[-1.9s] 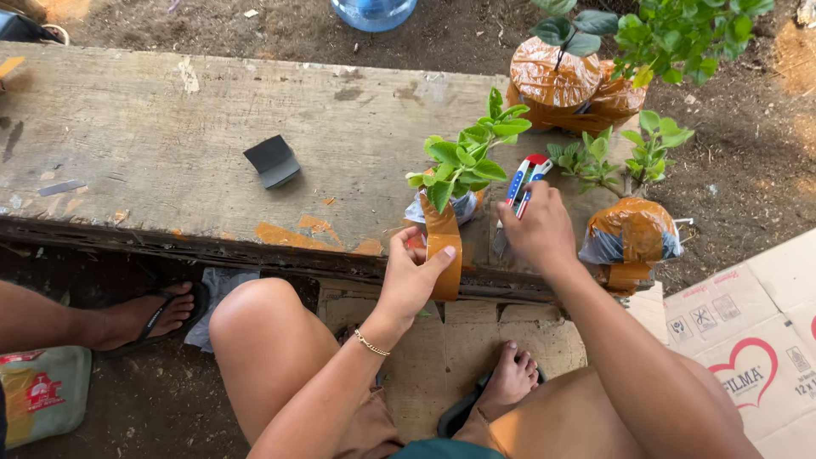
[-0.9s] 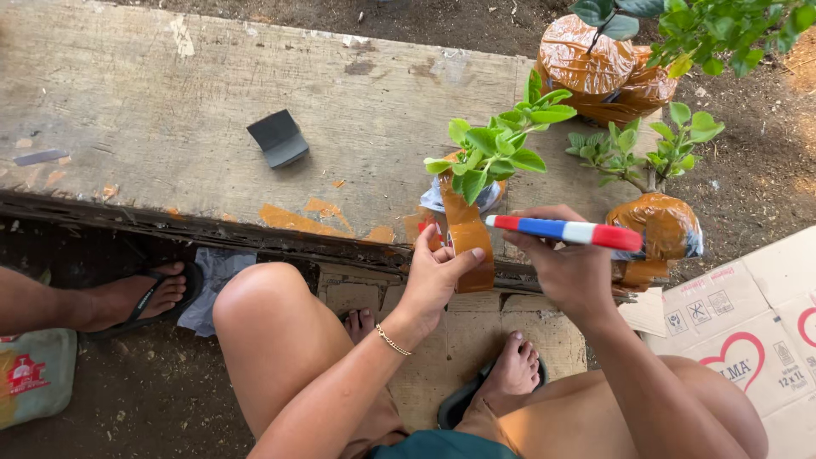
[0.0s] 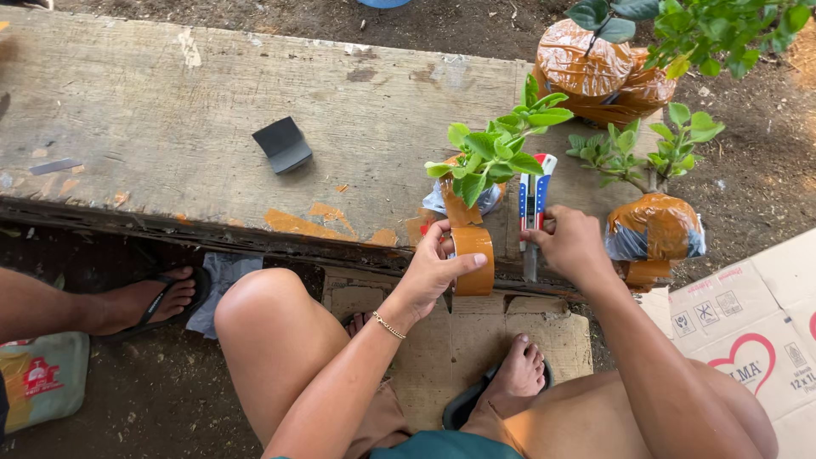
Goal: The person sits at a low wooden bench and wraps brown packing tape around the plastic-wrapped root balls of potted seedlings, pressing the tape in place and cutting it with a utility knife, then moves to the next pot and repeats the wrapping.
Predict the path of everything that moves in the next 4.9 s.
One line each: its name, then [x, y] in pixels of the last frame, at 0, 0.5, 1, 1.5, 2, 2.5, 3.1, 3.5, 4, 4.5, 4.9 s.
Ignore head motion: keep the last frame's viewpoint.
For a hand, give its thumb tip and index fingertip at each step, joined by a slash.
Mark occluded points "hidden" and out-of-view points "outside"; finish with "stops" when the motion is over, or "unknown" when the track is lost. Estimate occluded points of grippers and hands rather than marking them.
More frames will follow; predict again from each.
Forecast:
roll of brown packing tape: [473, 261] [475, 260] [475, 261] [475, 262] [457, 305] [439, 299] [429, 278] [441, 280] [459, 254] [508, 244] [500, 264]
left hand: [480, 258]/[465, 223] [481, 253]/[467, 223] [481, 258]/[468, 225] [480, 257]/[470, 225] [471, 286]/[476, 273] [452, 283]/[455, 265] [428, 260]/[416, 240] [440, 267]/[426, 245] [454, 254]/[436, 226] [465, 248]/[467, 239] [458, 249]/[462, 246]
right hand: [528, 235]/[536, 228] [474, 208]/[491, 164] [454, 208]/[464, 179] [444, 212]/[461, 174] [445, 214]/[469, 166] [441, 219]/[470, 158] [450, 215]/[490, 175] [462, 220]/[482, 165] [468, 304]/[488, 249] [534, 283]/[536, 239] [521, 305]/[521, 256]

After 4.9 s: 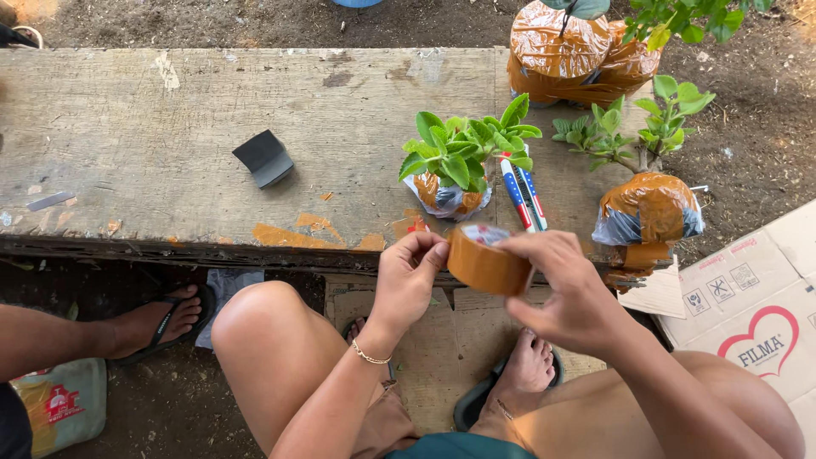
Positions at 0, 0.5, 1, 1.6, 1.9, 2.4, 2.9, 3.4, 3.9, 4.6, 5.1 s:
roll of brown packing tape: [490, 260] [495, 290] [512, 276] [501, 281] [556, 240] [529, 207] [524, 200] [538, 209] [526, 206] [524, 197] [522, 196]
left hand: [448, 248]/[452, 244] [480, 279]/[492, 270] [449, 248]/[450, 253] [454, 244]/[440, 257] [421, 222]/[404, 240] [421, 195]/[406, 215] [413, 193]/[400, 215] [431, 204]/[415, 226] [434, 204]/[413, 227] [436, 196]/[415, 220] [436, 197]/[414, 219]
right hand: [512, 302]/[507, 252] [520, 274]/[530, 293] [520, 272]/[541, 282] [511, 278]/[534, 283] [529, 225]/[544, 231] [509, 183]/[522, 179] [504, 178]/[517, 172] [535, 192]/[538, 192] [493, 205]/[531, 195] [496, 191]/[530, 185] [494, 189]/[529, 185]

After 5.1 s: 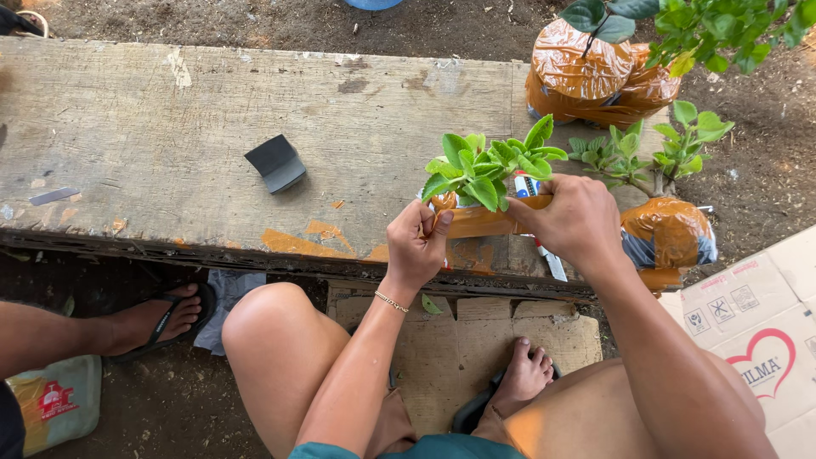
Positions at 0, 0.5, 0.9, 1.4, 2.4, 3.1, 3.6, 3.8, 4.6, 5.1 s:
red, white and blue utility knife: [529, 190] [529, 190] [529, 190] [529, 190] [529, 190] [529, 190] [538, 205] [574, 179] [505, 271] [556, 226]
roll of brown packing tape: [537, 214] [533, 208] [526, 207] [520, 205] [467, 247] [475, 269] stops
left hand: [450, 211]/[426, 232] [447, 194]/[421, 218] [446, 183]/[428, 191] [438, 165]/[435, 182] [483, 205]/[470, 144] [470, 203]/[415, 168] [473, 254]/[465, 231] [478, 262]/[446, 227] [480, 268]/[437, 232] [471, 254]/[466, 232]
right hand: [509, 206]/[543, 202] [509, 201]/[536, 193] [505, 200]/[526, 193] [499, 199]/[523, 190] [460, 254]/[466, 233] [469, 254]/[497, 264] [522, 217]/[547, 196] [560, 202]/[573, 184] [499, 261]/[500, 244] [542, 223]/[565, 207]

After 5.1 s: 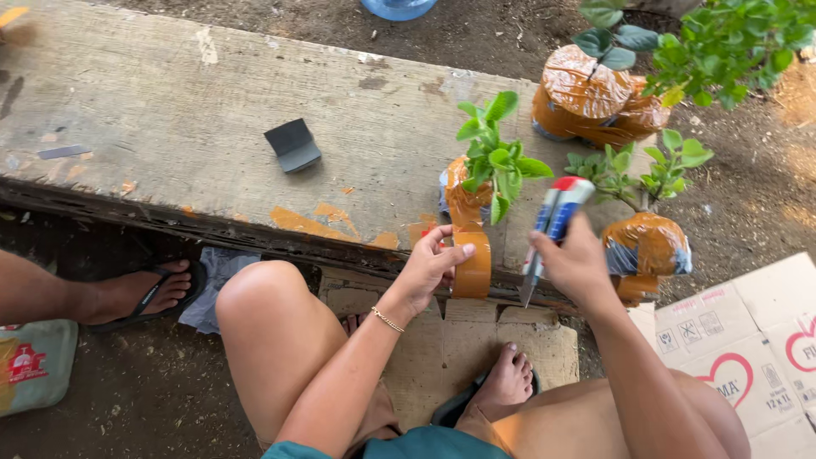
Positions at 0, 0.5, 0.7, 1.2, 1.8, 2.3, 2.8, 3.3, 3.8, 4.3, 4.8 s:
red, white and blue utility knife: [552, 227] [530, 216] [554, 227] stops
roll of brown packing tape: [471, 264] [469, 266] [469, 266] [471, 269] [443, 290] [413, 260] [403, 255] [400, 258] [407, 262] stops
light green broad-leaved seedling with wrapped root ball: [473, 186] [473, 186] [472, 186] [474, 184] [472, 186] [472, 184] [464, 199] [462, 200] [464, 194] [466, 178] [478, 165]
left hand: [471, 249]/[465, 231] [468, 244]/[464, 232] [468, 243]/[464, 233] [469, 242]/[465, 235] [455, 270]/[466, 266] [411, 234]/[413, 228] [385, 227]/[387, 222] [381, 228]/[385, 225] [390, 231]/[391, 226] stops
right hand: [537, 228]/[558, 216] [515, 216]/[531, 187] [477, 205]/[493, 182] [445, 206]/[474, 176] [444, 217]/[481, 161] [443, 210]/[480, 180] [473, 237]/[525, 179] [461, 225]/[496, 168] [438, 220]/[478, 180] [438, 197]/[487, 172] [459, 174]/[492, 154]

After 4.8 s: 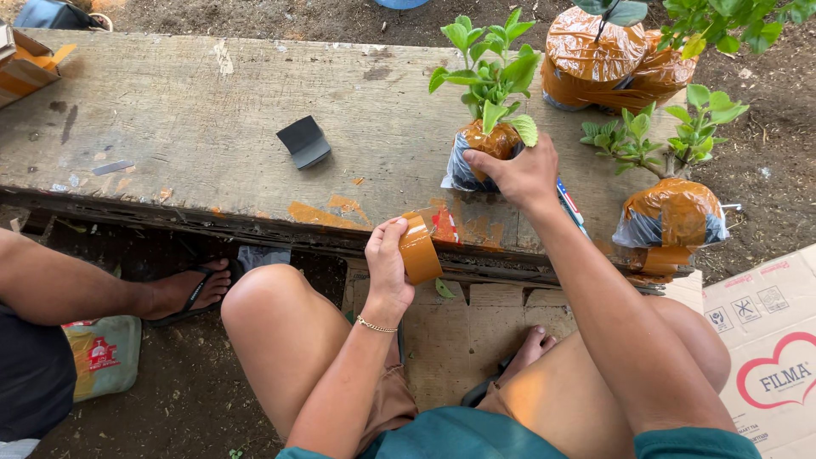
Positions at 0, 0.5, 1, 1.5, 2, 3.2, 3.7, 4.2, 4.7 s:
roll of brown packing tape: [418, 249] [437, 251] [462, 264] [491, 279] [476, 270] [522, 222] [522, 198] stops
light green broad-leaved seedling with wrapped root ball: [485, 144] [467, 164] [472, 174] stops
left hand: [401, 218]/[405, 216] [420, 228]/[418, 218] [454, 261]/[440, 235] [454, 254]/[455, 256] [460, 249]/[461, 248] [454, 204]/[442, 211] [446, 187]/[436, 198] [443, 179]/[432, 193] [447, 173]/[436, 185]
right hand: [464, 155]/[498, 132] [443, 189]/[486, 147] [491, 243]/[499, 242] [503, 322]/[495, 265] [473, 272]/[493, 281] [505, 202]/[519, 175] [498, 190]/[536, 149] [503, 188]/[543, 150] [505, 188]/[547, 146]

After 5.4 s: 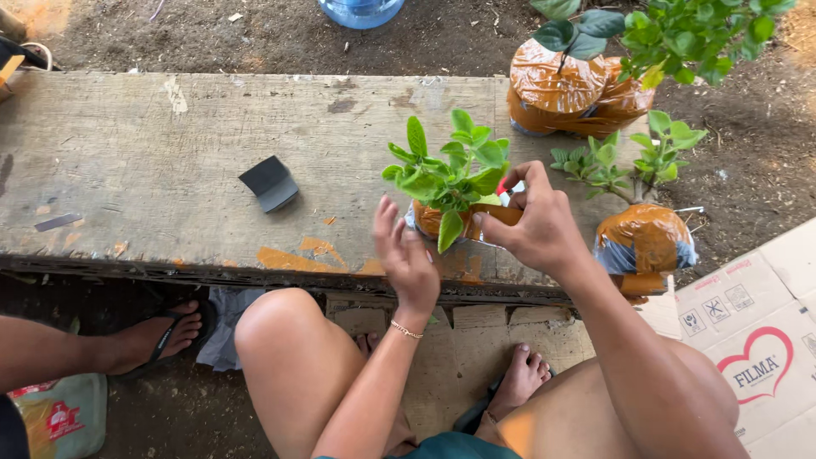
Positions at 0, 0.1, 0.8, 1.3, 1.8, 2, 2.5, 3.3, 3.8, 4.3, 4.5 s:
red, white and blue utility knife: [509, 191] [509, 191] [509, 191] [509, 191] [509, 191] [509, 191] [509, 191] [509, 191] [509, 191] [509, 191] [525, 219]
roll of brown packing tape: [497, 226] [497, 227] [467, 249] [466, 254] [468, 251] [470, 248] [473, 252] [470, 272] [468, 274] [471, 269] [473, 268]
light green broad-leaved seedling with wrapped root ball: [444, 207] [451, 206] [449, 202] [450, 204] [451, 202] [450, 202] [451, 204] [459, 196] [469, 193] [459, 196] [459, 196]
left hand: [409, 219]/[390, 194] [430, 227]/[410, 180] [441, 205]/[435, 169] [440, 211]/[430, 180] [447, 209]/[432, 183] [449, 210]/[432, 183] [456, 213]/[432, 175] [464, 218]/[457, 163] [471, 214]/[474, 144] [457, 244]/[443, 242] [457, 236]/[439, 228]
right hand: [482, 218]/[512, 185] [487, 214]/[514, 189] [472, 259]/[479, 253] [475, 263]/[483, 245] [459, 259]/[489, 208] [461, 248]/[496, 194] [465, 244]/[499, 189] [461, 243]/[483, 275] [462, 243]/[462, 260] [508, 228]/[503, 230] [526, 211]/[533, 186]

